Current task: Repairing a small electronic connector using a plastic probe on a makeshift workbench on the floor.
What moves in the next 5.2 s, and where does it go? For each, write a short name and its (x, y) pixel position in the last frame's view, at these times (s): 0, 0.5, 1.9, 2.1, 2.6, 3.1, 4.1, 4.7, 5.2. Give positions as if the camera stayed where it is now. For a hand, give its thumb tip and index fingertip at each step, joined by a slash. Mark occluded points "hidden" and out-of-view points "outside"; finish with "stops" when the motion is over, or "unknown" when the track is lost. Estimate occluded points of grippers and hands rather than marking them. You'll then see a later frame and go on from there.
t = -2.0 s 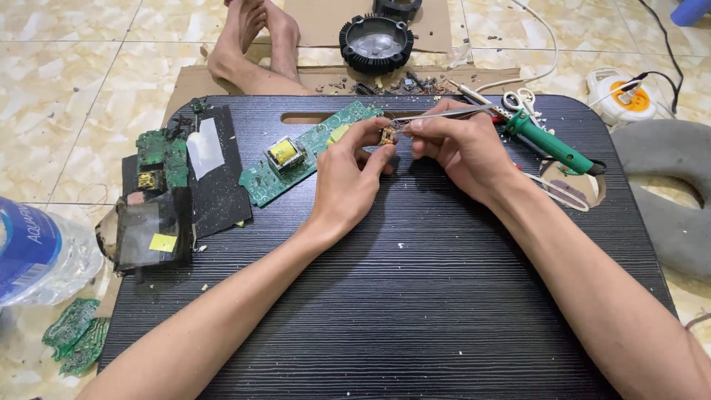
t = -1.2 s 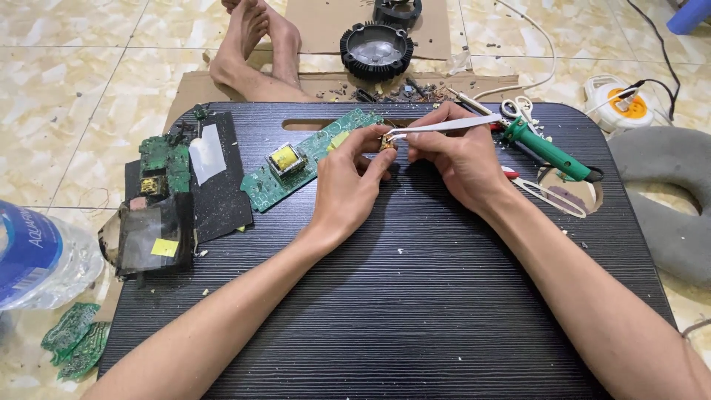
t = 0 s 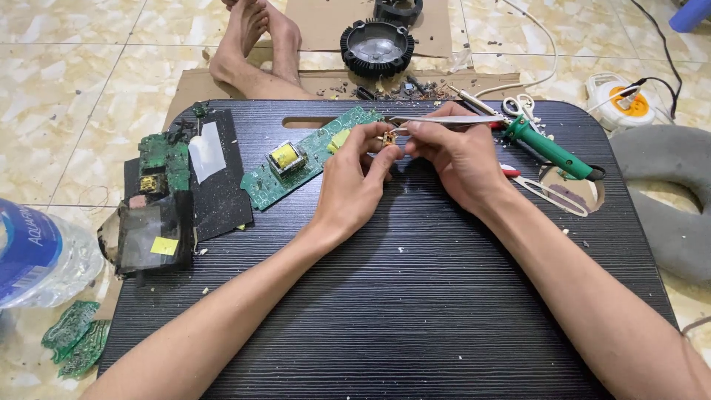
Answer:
metal tweezers: (448, 119) (453, 108) (460, 101) (444, 103) (424, 119) (415, 120) (411, 139) (414, 138) (409, 133)
right hand: (409, 125)/(423, 123) (429, 109)/(437, 113) (420, 130)/(420, 131) (417, 127)/(421, 128) (400, 145)/(395, 131) (409, 146)/(402, 137) (401, 142)/(393, 130) (405, 140)/(396, 131) (406, 136)/(400, 125)

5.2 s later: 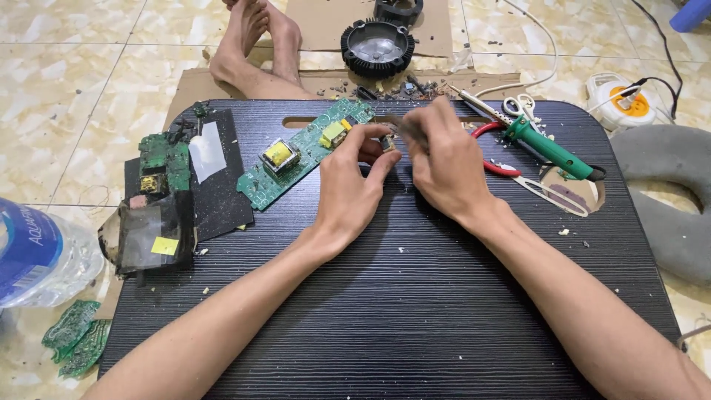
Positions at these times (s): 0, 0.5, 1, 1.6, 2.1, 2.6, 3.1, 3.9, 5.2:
metal tweezers: (410, 132) (408, 142) (463, 97) (409, 142) (449, 105) (406, 146) (472, 102) (411, 141) (434, 129)
right hand: (407, 135)/(401, 125) (396, 140)/(390, 131) (462, 105)/(463, 99) (401, 139)/(395, 128) (441, 113)/(444, 105) (401, 147)/(387, 130) (460, 99)/(463, 93) (401, 141)/(394, 129) (423, 127)/(423, 82)

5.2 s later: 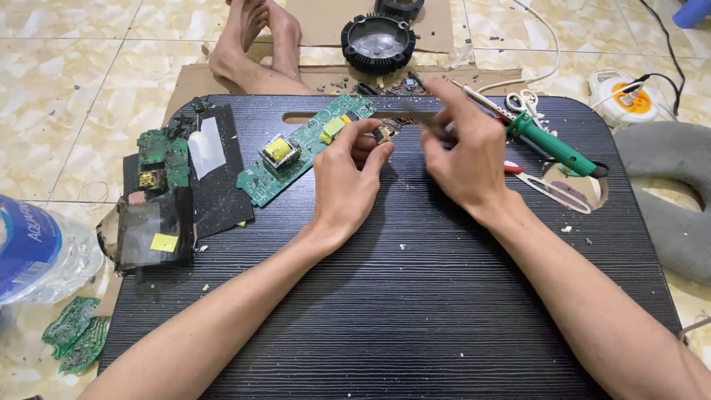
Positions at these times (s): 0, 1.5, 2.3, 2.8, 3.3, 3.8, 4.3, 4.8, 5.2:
metal tweezers: (433, 127) (423, 123) (417, 133) (423, 117) (438, 114) stops
left hand: (389, 146)/(381, 126) (395, 152)/(400, 123) (390, 148)/(385, 124) (385, 147)/(376, 123) (389, 152)/(378, 132) (383, 152)/(372, 129) (384, 153)/(376, 132) stops
right hand: (422, 125)/(422, 80) (410, 136)/(404, 125) (409, 151)/(404, 145) (411, 134)/(407, 130) (453, 89)/(432, 109) (415, 130)/(415, 117) (413, 127)/(412, 118) (422, 119)/(411, 121) (430, 113)/(420, 112)

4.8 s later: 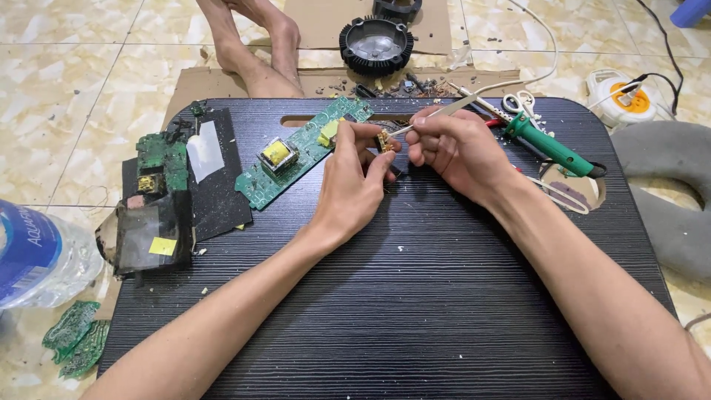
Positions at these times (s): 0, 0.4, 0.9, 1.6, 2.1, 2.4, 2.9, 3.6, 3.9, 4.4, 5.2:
metal tweezers: (437, 114) (436, 114) (438, 113) (440, 113) (440, 114) (438, 116) (472, 111) (432, 116) (444, 109) (439, 117) (427, 133)
right hand: (420, 118)/(410, 120) (429, 113)/(418, 111) (424, 117)/(417, 109) (428, 113)/(421, 107) (427, 115)/(418, 110) (430, 115)/(421, 114) (464, 88)/(461, 117) (408, 115)/(405, 124) (417, 112)/(417, 111) (417, 129)/(412, 117) (405, 131)/(401, 126)

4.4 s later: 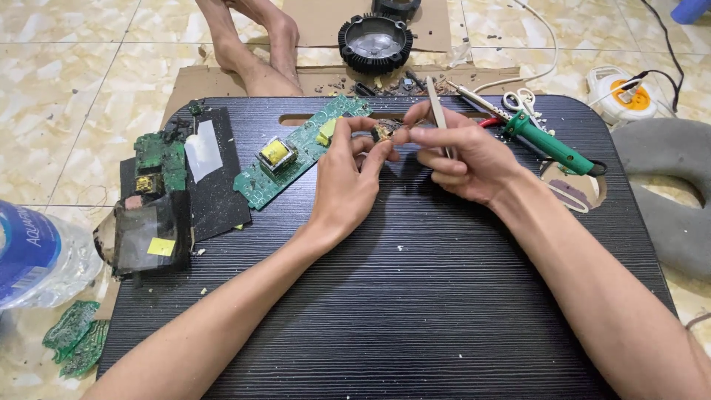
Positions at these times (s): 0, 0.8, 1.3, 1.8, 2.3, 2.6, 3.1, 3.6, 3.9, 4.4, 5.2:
small copper-wound connector: (383, 131) (383, 132) (383, 132) (401, 129) (387, 133) (380, 133) (382, 139) (383, 136) (386, 137) (382, 137) (388, 140)
metal tweezers: (439, 116) (427, 132) (416, 143) (451, 113) (451, 122) (460, 106) (415, 147) (417, 159) (409, 163) (421, 161) (468, 112)
left hand: (385, 144)/(376, 125) (386, 144)/(379, 125) (386, 145)/(379, 127) (382, 144)/(387, 139) (397, 143)/(387, 130) (389, 138)/(384, 127) (395, 144)/(390, 132) (392, 146)/(386, 131) (399, 142)/(392, 127) (395, 145)/(388, 130) (403, 148)/(395, 132)
right hand: (416, 128)/(412, 116) (405, 130)/(400, 125) (400, 137)/(389, 129) (439, 108)/(438, 103) (422, 113)/(422, 107) (445, 113)/(444, 108) (397, 141)/(389, 133) (400, 137)/(389, 125) (402, 130)/(395, 130) (416, 124)/(402, 104) (456, 97)/(455, 97)

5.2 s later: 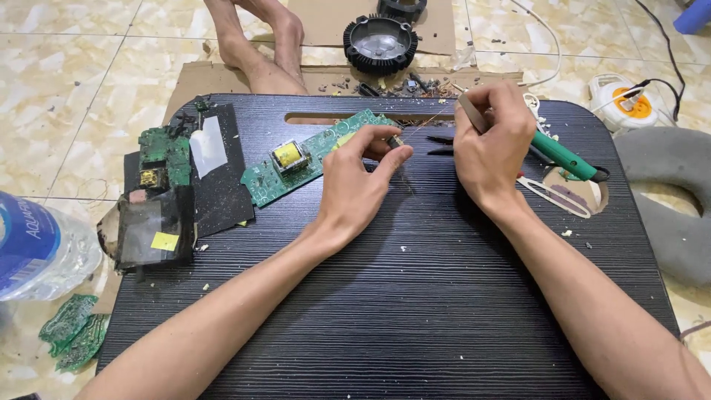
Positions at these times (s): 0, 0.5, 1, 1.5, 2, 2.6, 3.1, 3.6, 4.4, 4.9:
metal tweezers: (474, 116) (481, 115) (446, 130) (420, 159) (442, 159) (453, 132) (405, 170) (438, 136) (460, 118) (445, 138)
left hand: (409, 150)/(401, 133) (405, 144)/(396, 126) (396, 144)/(387, 131) (402, 145)/(396, 128) (409, 147)/(405, 125) (389, 146)/(384, 126) (392, 142)/(385, 130) (390, 144)/(382, 132) (388, 141)/(391, 123) (392, 144)/(391, 126)
right hand: (463, 100)/(463, 100) (469, 96)/(470, 96) (443, 113)/(449, 86) (408, 135)/(415, 149) (429, 131)/(432, 151) (451, 127)/(446, 88) (400, 145)/(393, 142) (439, 125)/(438, 90) (455, 123)/(459, 111) (419, 138)/(408, 134)

